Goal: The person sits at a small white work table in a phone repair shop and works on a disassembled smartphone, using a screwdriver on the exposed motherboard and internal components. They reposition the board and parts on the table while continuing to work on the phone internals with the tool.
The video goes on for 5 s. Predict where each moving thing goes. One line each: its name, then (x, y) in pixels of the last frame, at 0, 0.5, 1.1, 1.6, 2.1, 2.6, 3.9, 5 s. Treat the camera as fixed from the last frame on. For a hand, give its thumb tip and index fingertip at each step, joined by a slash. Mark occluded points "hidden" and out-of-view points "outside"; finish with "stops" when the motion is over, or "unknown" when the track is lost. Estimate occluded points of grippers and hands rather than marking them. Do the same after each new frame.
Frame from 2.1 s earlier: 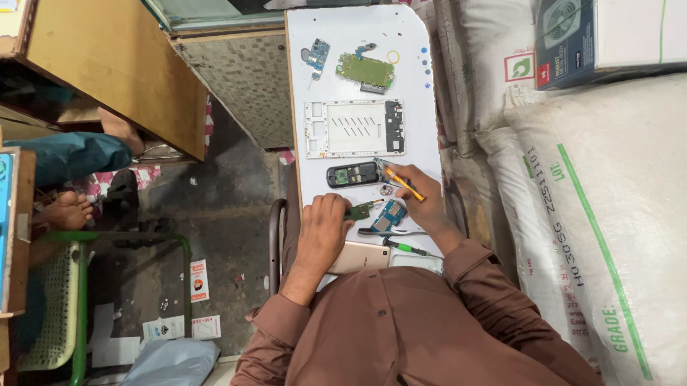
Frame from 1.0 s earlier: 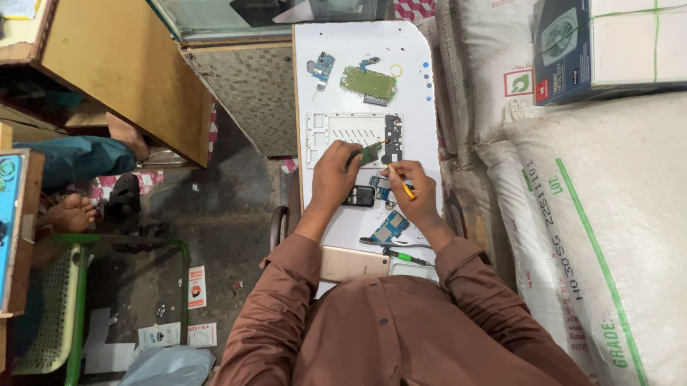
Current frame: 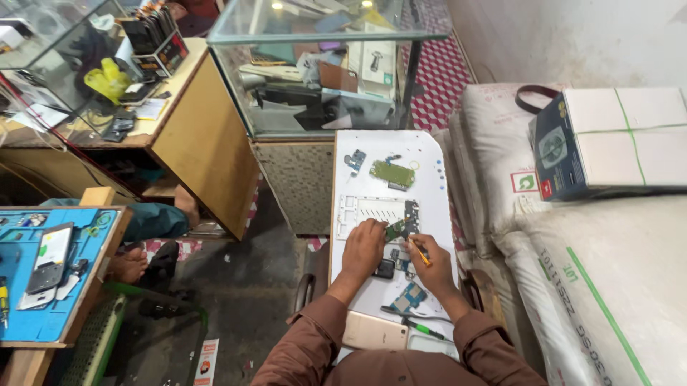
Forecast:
small dark green circuit board: (394, 229) (396, 215) (395, 229) stops
small black keypad phone body: (382, 268) (379, 280) (379, 288) stops
left hand: (383, 235)/(385, 226) (382, 213)/(387, 212) (383, 224)/(387, 221) (385, 226)/(386, 221) (387, 226)/(388, 220) (394, 234)/(397, 223) (384, 232)/(391, 217) (387, 230)/(387, 225)

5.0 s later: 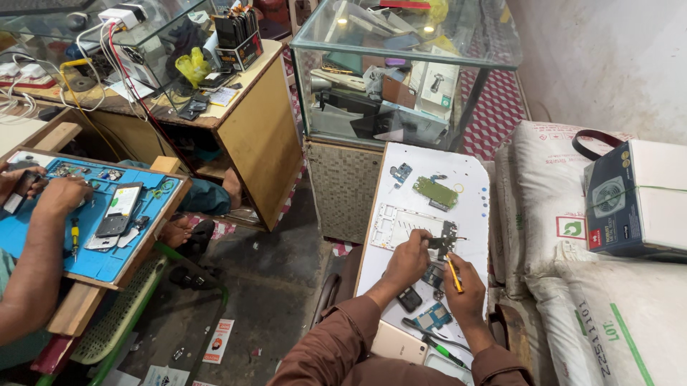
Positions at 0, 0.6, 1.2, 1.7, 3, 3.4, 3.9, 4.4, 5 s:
left hand: (427, 242)/(428, 237) (434, 246)/(438, 237) (438, 251)/(438, 238) (433, 247)/(436, 237) stops

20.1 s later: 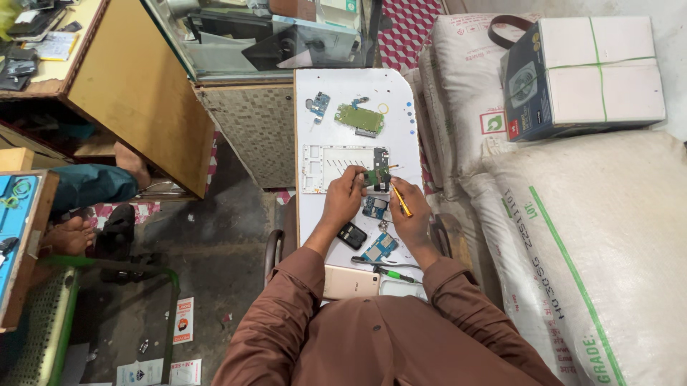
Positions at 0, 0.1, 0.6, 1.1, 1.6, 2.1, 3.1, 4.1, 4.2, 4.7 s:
yellow-orange screwdriver: (400, 199) (399, 201) (397, 203) (398, 204) (399, 202) (402, 201) (398, 205) (386, 213) stops
right hand: (392, 193)/(392, 180) (390, 194)/(391, 181) (390, 194)/(391, 181) (391, 196)/(391, 182) (392, 195)/(392, 182) (392, 193)/(393, 180) (388, 197)/(389, 184) (378, 206)/(375, 192) stops

